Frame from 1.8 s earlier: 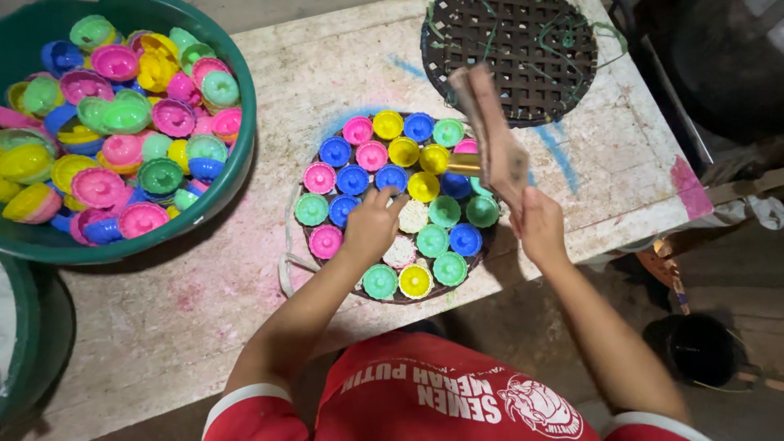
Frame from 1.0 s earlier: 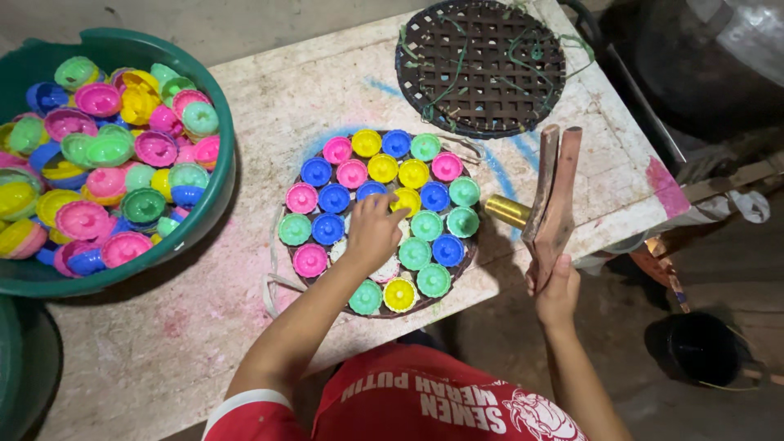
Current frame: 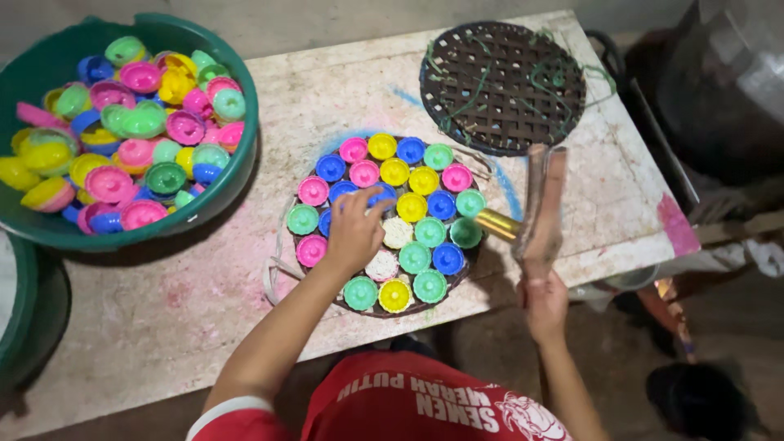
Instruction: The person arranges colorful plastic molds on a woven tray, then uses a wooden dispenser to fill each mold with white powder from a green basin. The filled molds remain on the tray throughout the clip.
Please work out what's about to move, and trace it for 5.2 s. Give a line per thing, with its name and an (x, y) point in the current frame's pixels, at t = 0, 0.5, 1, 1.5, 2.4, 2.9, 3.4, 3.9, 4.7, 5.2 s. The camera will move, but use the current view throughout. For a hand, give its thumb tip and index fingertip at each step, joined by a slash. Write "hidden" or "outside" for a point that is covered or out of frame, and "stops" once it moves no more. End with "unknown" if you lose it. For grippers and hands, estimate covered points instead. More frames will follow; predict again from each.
wooden dough press with brass cylinder: (537, 230) (214, 430) outside outside outside outside outside outside outside outside
left hand: (380, 223)/(393, 197) outside outside outside outside outside outside outside outside outside
right hand: (538, 269)/(523, 270) (285, 434)/(288, 345) outside outside outside outside outside outside outside outside

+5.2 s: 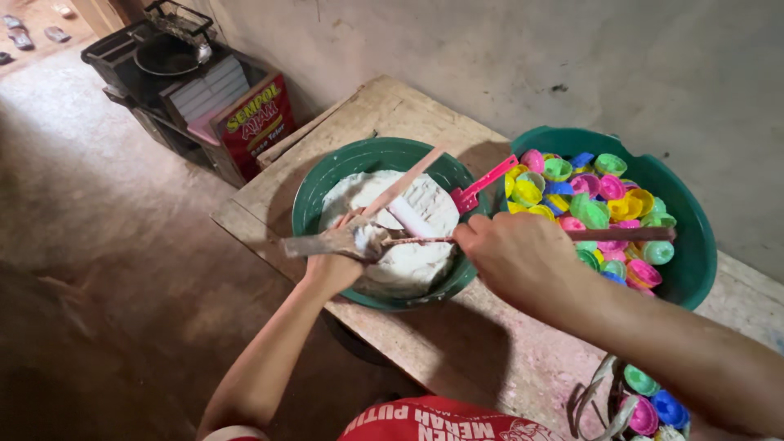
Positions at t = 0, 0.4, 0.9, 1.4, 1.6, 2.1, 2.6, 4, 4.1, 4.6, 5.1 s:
wooden dough press with brass cylinder: (365, 235) (381, 242) (338, 207) (456, 251) (559, 323) outside outside outside outside outside outside
brown wooden spatula: (539, 236) (501, 253) (401, 251) (398, 237) stops
left hand: (390, 241)/(377, 214) (385, 255)/(382, 216) (350, 222)/(323, 179) (433, 294)/(451, 300) (509, 356)/(522, 314) outside outside (755, 438)/outside outside outside (742, 415)/(758, 402)
right hand: (479, 251)/(481, 248) (433, 267)/(427, 252) (406, 264)/(398, 245) (536, 233)/(523, 171) (683, 311)/(698, 231) outside outside outside outside outside outside

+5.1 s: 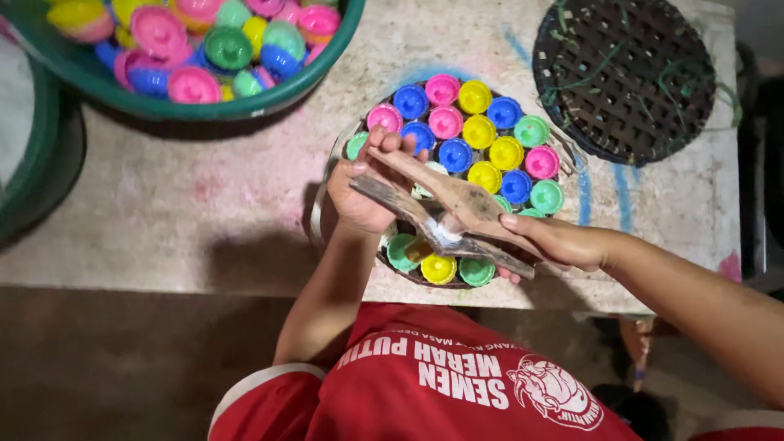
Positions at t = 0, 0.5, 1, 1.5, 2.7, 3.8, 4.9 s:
wooden dough press with brass cylinder: (456, 214) (416, 235) (406, 239) (408, 234) (450, 184) (438, 155) (428, 166)
left hand: (360, 164)/(376, 141) (306, 199)/(324, 197) (298, 202)/(316, 202) (302, 194)/(323, 193) (384, 260)/(390, 225) (310, 132)/(355, 120) (312, 124)/(347, 133)
right hand: (506, 214)/(483, 255) (458, 238)/(485, 276) (449, 247)/(456, 265) (451, 238)/(470, 262) (494, 202)/(499, 228) (486, 158)/(495, 187) (465, 171)/(484, 200)

